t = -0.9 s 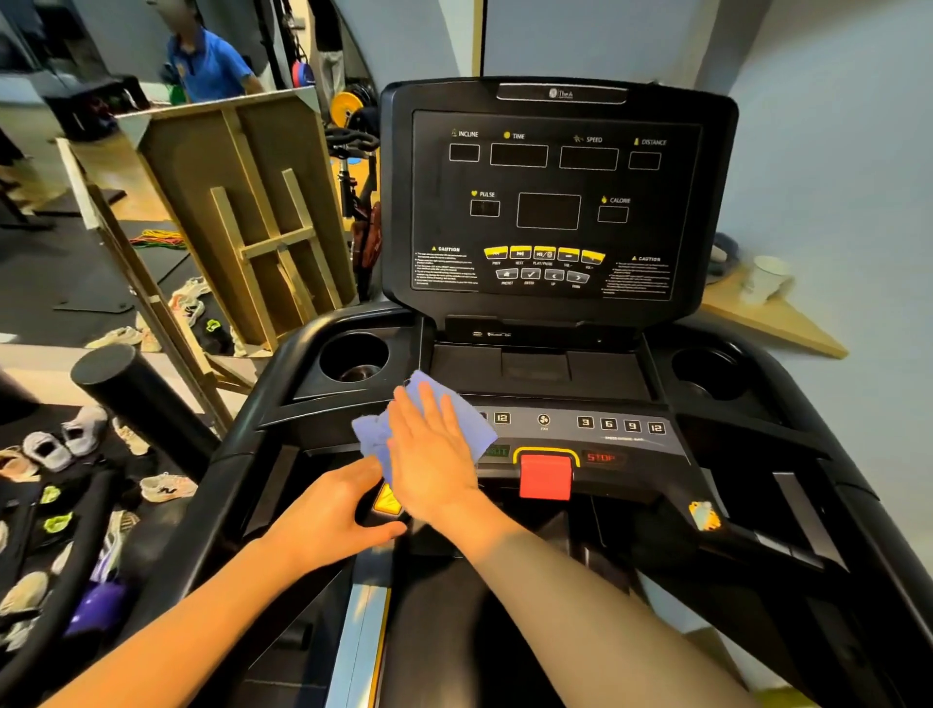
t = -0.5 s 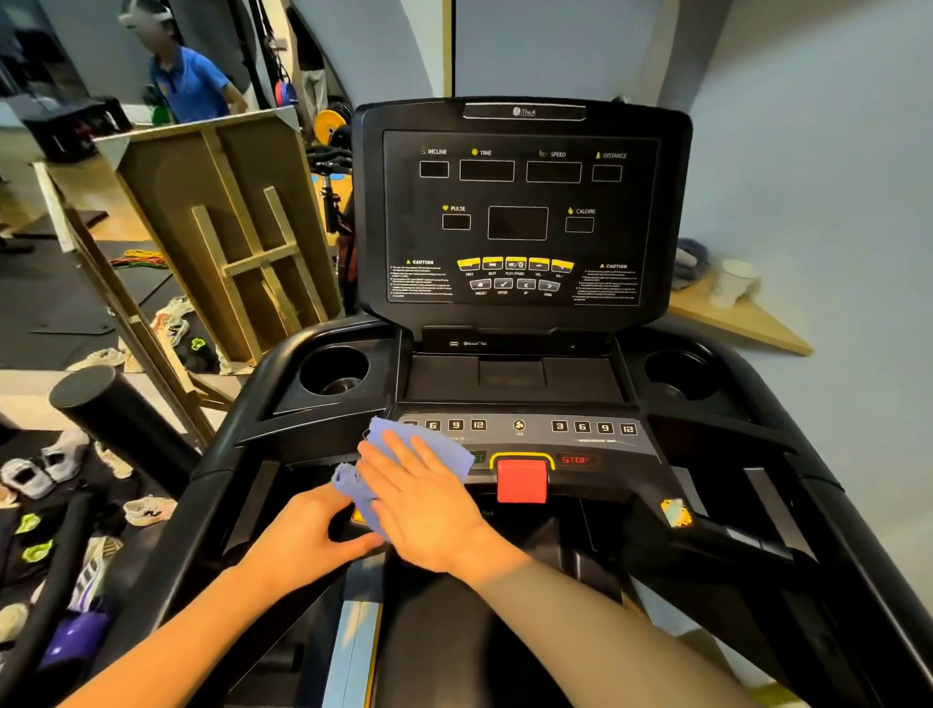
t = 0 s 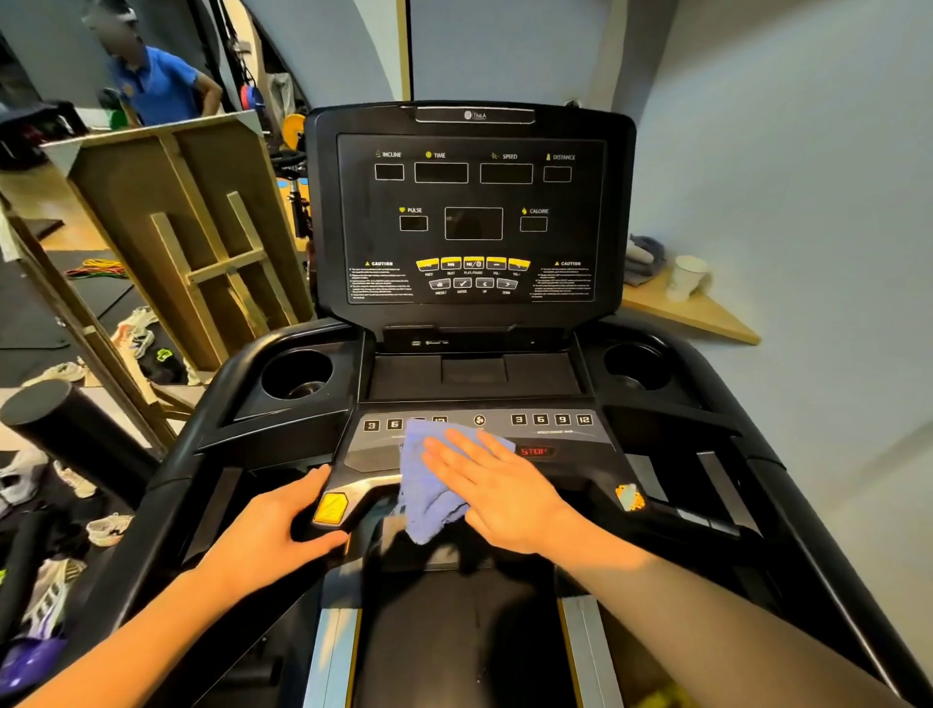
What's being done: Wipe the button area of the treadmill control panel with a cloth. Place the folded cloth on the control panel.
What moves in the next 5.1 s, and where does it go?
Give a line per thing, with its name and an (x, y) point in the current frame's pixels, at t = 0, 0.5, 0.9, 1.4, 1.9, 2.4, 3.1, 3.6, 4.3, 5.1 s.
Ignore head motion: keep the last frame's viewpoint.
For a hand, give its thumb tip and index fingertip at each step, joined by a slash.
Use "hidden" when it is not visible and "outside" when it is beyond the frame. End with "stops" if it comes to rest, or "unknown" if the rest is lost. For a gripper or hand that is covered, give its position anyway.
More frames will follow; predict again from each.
light blue cloth: (449, 476) (576, 472) (574, 469) (595, 481) (601, 477) (573, 428) (500, 343) (502, 370) (510, 368) (511, 380)
left hand: (341, 540)/(331, 459) (341, 538)/(327, 459) (346, 515)/(335, 457) (583, 518)/(576, 483) (561, 491)/(566, 475) (539, 418)/(517, 419) (471, 346)/(476, 341) (456, 377)/(472, 373) (472, 361)/(473, 360) (481, 362)/(483, 355)
right hand: (470, 503)/(436, 455) (601, 515)/(562, 445) (596, 499)/(571, 439) (588, 486)/(582, 435) (625, 504)/(612, 476) (609, 440)/(609, 426) (531, 356)/(522, 346) (525, 371)/(529, 383) (541, 356)/(538, 362) (535, 360)/(530, 360)

